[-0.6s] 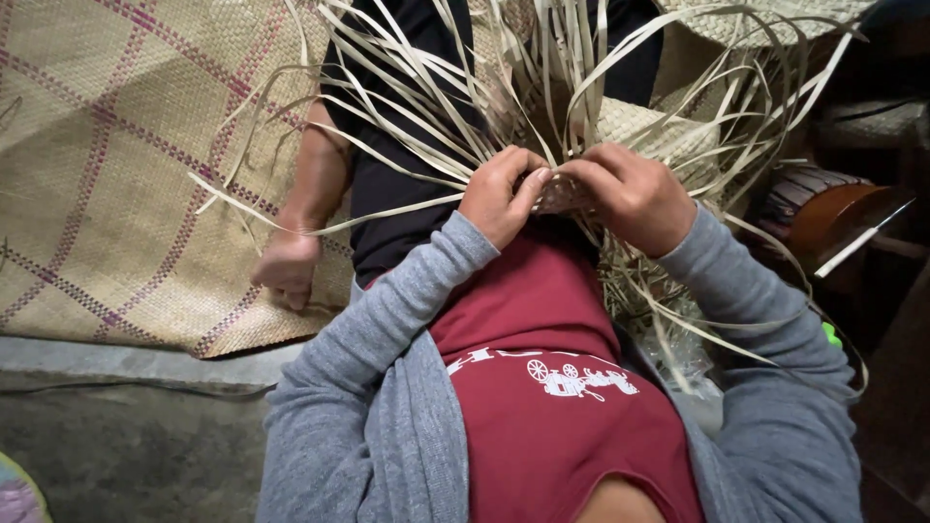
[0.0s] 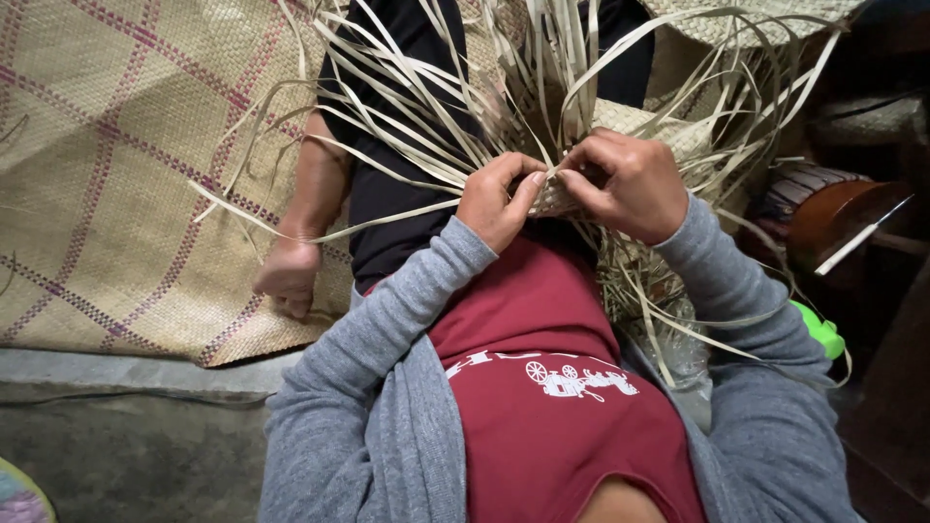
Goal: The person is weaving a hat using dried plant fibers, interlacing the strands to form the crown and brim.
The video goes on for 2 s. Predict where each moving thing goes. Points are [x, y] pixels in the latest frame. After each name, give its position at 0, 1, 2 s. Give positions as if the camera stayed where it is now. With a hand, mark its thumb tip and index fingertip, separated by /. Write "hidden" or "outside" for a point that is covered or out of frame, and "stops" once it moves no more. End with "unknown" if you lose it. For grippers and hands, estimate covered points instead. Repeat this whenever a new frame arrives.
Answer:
right hand: [563, 172]/[572, 167] [588, 156]/[606, 157] [547, 169]/[557, 167]

